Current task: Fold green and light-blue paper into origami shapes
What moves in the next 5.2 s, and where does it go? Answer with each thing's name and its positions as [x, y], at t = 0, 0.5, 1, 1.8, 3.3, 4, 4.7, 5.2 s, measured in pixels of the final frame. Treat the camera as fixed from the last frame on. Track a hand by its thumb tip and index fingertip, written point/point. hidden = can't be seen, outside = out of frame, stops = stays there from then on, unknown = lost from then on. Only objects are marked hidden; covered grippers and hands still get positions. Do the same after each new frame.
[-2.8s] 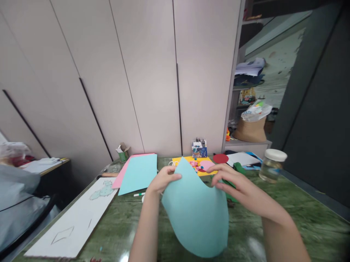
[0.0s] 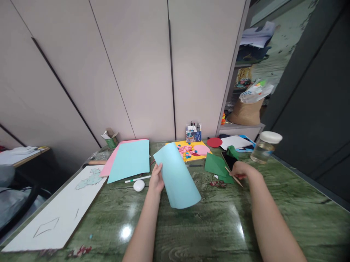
light-blue paper sheet: [177, 177] [177, 176] [181, 179] [196, 165] [195, 174] [197, 171] [199, 172] [200, 170]
wooden pencil: [235, 178] [241, 173] [252, 173] [252, 173] hidden hidden hidden hidden
left hand: [163, 164]/[163, 159] [163, 164]/[162, 160] [168, 164]/[167, 160] [184, 149]/[178, 141] [183, 152]/[184, 147] [178, 152]/[172, 147] [185, 162]/[183, 144] [183, 162]/[184, 144]
right hand: [230, 170]/[231, 170] [235, 164]/[236, 162] unknown

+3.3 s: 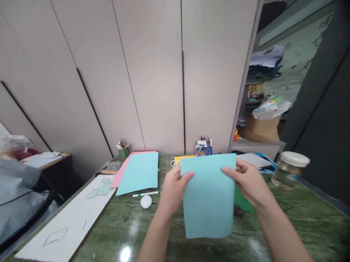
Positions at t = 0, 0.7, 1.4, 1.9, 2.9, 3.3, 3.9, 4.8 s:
left hand: [195, 171]/[196, 165] [190, 170]/[184, 164] [197, 182]/[196, 163] [195, 182]/[196, 163] [195, 181]/[196, 163] [196, 181]/[197, 165] [196, 181]/[197, 165] [194, 179]/[193, 159]
right hand: [222, 168]/[220, 163] [226, 168]/[225, 163] [230, 170]/[230, 164] [232, 170]/[232, 165] [231, 171]/[230, 164] [232, 171]/[231, 164] [232, 171]/[230, 164] [229, 169]/[225, 161]

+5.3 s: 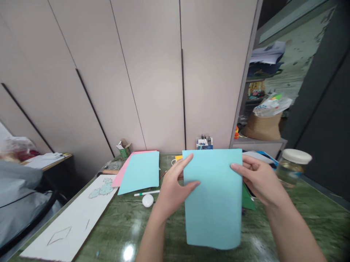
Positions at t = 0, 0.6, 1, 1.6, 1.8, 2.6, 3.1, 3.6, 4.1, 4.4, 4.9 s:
light-blue paper sheet: [213, 198] [209, 196] [209, 196] [214, 203] [213, 200] [216, 200] [216, 205] [214, 205] [218, 206] [219, 204] [213, 198]
left hand: [197, 180]/[192, 154] [191, 177]/[182, 150] [192, 181]/[182, 150] [198, 190]/[190, 155] [198, 186]/[195, 159] [196, 189]/[200, 163] [195, 189]/[199, 165] [194, 192]/[200, 166] [197, 192]/[202, 165] [196, 192]/[200, 163] [194, 188]/[194, 159]
right hand: [231, 165]/[227, 158] [229, 169]/[226, 160] [230, 168]/[229, 159] [229, 166]/[225, 162] [230, 166]/[226, 161] [239, 159]/[234, 161] [245, 156]/[243, 160] [246, 156]/[242, 160] [243, 155]/[244, 164] [240, 157]/[247, 169] [233, 161]/[240, 170]

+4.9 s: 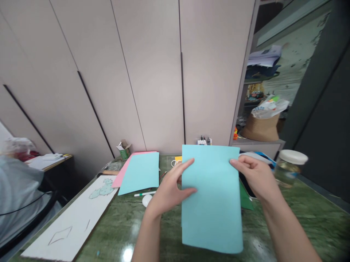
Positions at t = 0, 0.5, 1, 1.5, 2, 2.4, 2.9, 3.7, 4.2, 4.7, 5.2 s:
light-blue paper sheet: [212, 196] [208, 189] [207, 187] [208, 183] [207, 178] [206, 172] [207, 166] [209, 162] [208, 158] [212, 155] [211, 154]
left hand: [193, 188]/[193, 159] [190, 184]/[188, 156] [189, 179]/[190, 160] [191, 183]/[186, 155] [190, 180]/[187, 154] [190, 180]/[188, 156] [191, 178]/[191, 158] [191, 180]/[190, 156] [192, 181]/[187, 153] [192, 182]/[190, 156] [191, 182]/[189, 156]
right hand: [231, 161]/[238, 170] [227, 164]/[233, 171] [227, 164]/[233, 171] [226, 163]/[232, 171] [226, 162]/[230, 168] [228, 161]/[228, 163] [228, 160]/[230, 163] [229, 159]/[231, 162] [229, 160]/[231, 164] [231, 158]/[234, 161] [230, 161]/[234, 166]

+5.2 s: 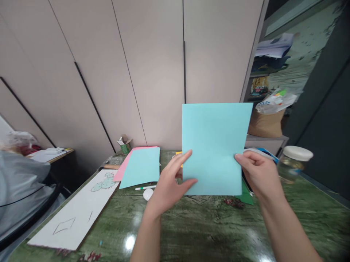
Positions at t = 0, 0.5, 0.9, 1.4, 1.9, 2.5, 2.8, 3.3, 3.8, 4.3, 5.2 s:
light-blue paper sheet: [214, 149] [210, 147] [207, 145] [205, 145] [206, 143] [204, 141] [205, 142] [200, 140] [199, 140] [204, 133] [200, 131]
left hand: [193, 177]/[192, 151] [192, 174]/[188, 148] [190, 172]/[186, 147] [191, 172]/[186, 146] [189, 168]/[185, 146] [191, 173]/[184, 145] [187, 168]/[184, 147] [186, 170]/[180, 144] [186, 170]/[178, 143] [189, 171]/[190, 152] [187, 169]/[185, 147]
right hand: [234, 156]/[237, 161] [234, 155]/[236, 161] [232, 156]/[233, 159] [231, 159]/[231, 162] [231, 158]/[232, 161] [228, 159]/[230, 166] [228, 159]/[230, 165] [227, 161]/[231, 168] [226, 163]/[231, 172] [231, 160]/[234, 168] [226, 160]/[230, 166]

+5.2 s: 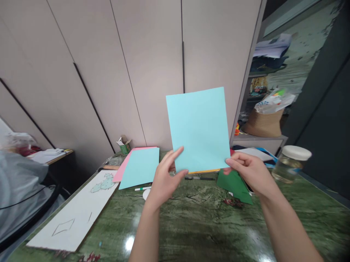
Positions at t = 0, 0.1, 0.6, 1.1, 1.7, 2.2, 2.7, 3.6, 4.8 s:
light-blue paper sheet: [199, 132] [199, 131] [197, 135] [194, 139] [197, 144] [202, 150] [218, 174] [210, 193] [203, 182]
left hand: [185, 170]/[183, 147] [186, 169]/[183, 147] [178, 160]/[176, 146] [179, 162]/[175, 144] [185, 165]/[176, 145] [186, 169]/[179, 147] [214, 183]/[217, 162] [200, 171]/[200, 172] [177, 164]/[175, 167]
right hand: [225, 160]/[229, 166] [225, 160]/[230, 166] [225, 163]/[231, 170] [229, 159]/[229, 168] [231, 157]/[238, 169] [229, 156]/[236, 168] [217, 161]/[224, 176] [207, 173]/[208, 177] [233, 170]/[232, 170]

